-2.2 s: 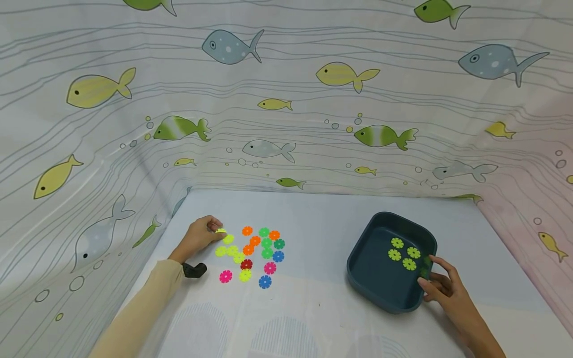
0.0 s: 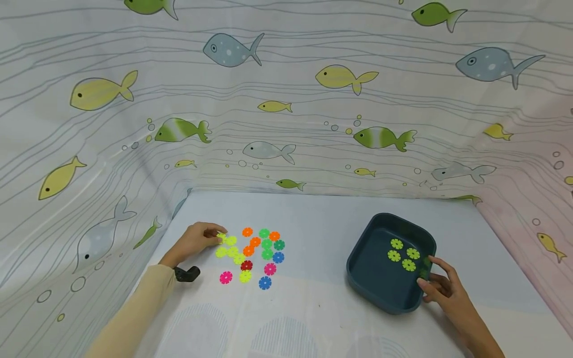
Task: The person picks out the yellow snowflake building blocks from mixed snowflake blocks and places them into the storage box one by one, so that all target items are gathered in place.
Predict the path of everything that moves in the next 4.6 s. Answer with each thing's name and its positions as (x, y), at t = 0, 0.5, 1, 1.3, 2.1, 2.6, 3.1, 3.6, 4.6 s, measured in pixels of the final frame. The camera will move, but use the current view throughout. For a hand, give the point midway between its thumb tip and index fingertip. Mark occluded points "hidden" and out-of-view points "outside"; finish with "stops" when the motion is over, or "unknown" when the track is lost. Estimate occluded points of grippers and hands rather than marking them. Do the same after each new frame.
yellow snowflake block: (221, 236) (225, 234) (237, 233) (245, 234) (257, 234) (265, 235) (277, 236) (293, 237) (334, 241)
left hand: (217, 237) (222, 236) (234, 237) (242, 238) (254, 238) (262, 237) (274, 239) (290, 241) (331, 244)

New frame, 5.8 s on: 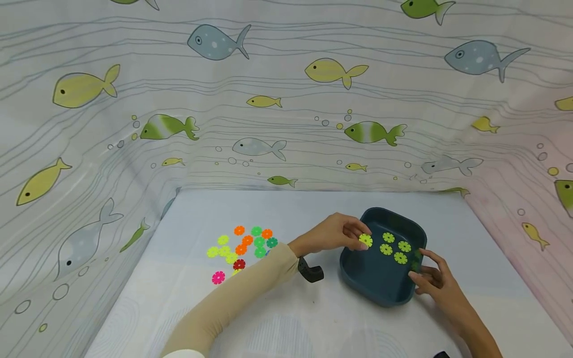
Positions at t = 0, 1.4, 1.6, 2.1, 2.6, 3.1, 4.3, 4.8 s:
yellow snowflake block: (365, 240) (395, 255) (397, 256) (400, 257) (400, 269) stops
left hand: (364, 243) (393, 258) (396, 259) (397, 260) (397, 270) (396, 270) (399, 261) (388, 251)

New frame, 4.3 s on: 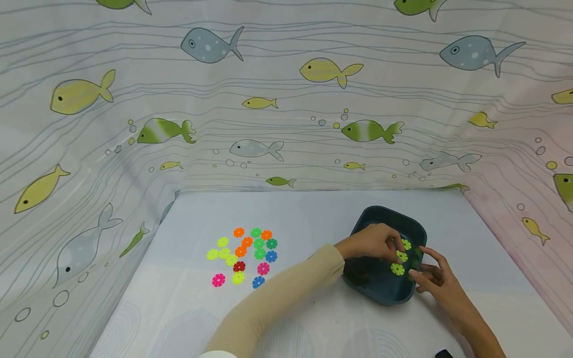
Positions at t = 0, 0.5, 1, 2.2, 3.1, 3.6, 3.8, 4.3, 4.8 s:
left hand: (398, 259) (387, 250) (363, 247) (311, 251) (272, 254) (252, 251) (241, 251) (222, 246) (212, 244)

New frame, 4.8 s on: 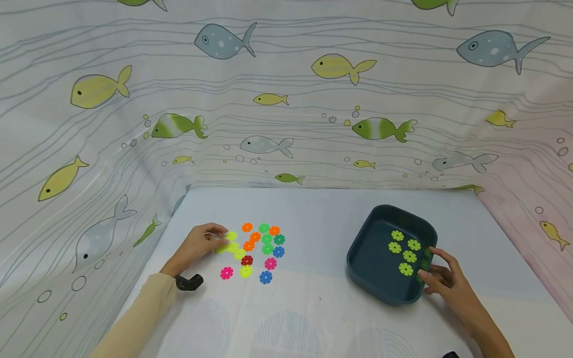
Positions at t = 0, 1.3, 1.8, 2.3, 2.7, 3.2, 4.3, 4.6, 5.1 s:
yellow snowflake block: (221, 249) (219, 243) (220, 238) (229, 234) (240, 231) (252, 230) (280, 229) (287, 229) (298, 229)
left hand: (221, 239) (217, 247) (217, 242) (225, 237) (236, 234) (248, 232) (276, 232) (282, 233) (295, 232)

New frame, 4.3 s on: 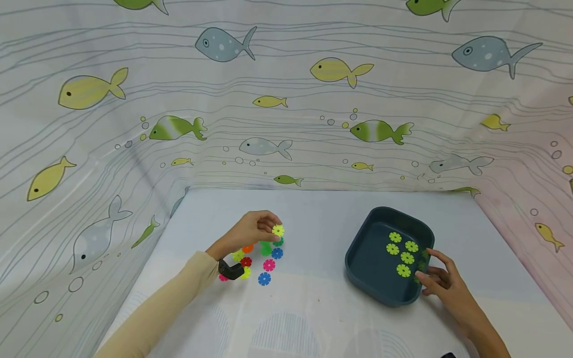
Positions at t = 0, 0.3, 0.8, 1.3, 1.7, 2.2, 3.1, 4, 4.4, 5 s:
yellow snowflake block: (278, 230) (285, 230) (297, 230) (311, 229) (320, 230) (334, 233) (363, 236) (386, 237) (396, 241) (398, 250)
left hand: (274, 233) (281, 234) (293, 233) (307, 233) (316, 233) (330, 236) (360, 240) (386, 239) (396, 244) (398, 253)

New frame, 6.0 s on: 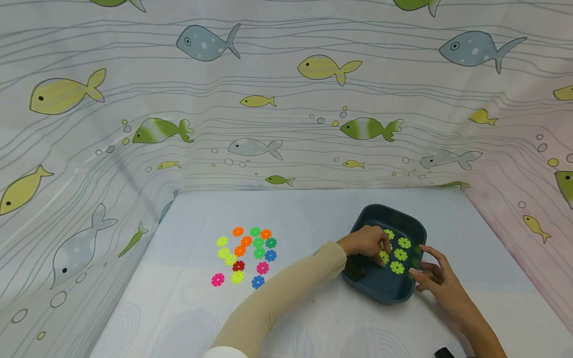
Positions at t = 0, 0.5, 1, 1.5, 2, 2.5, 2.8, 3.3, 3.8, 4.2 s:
left hand: (383, 261) (383, 261) (388, 258) (385, 248) (369, 241) (353, 239) (338, 240) (315, 240) (295, 242) (278, 242)

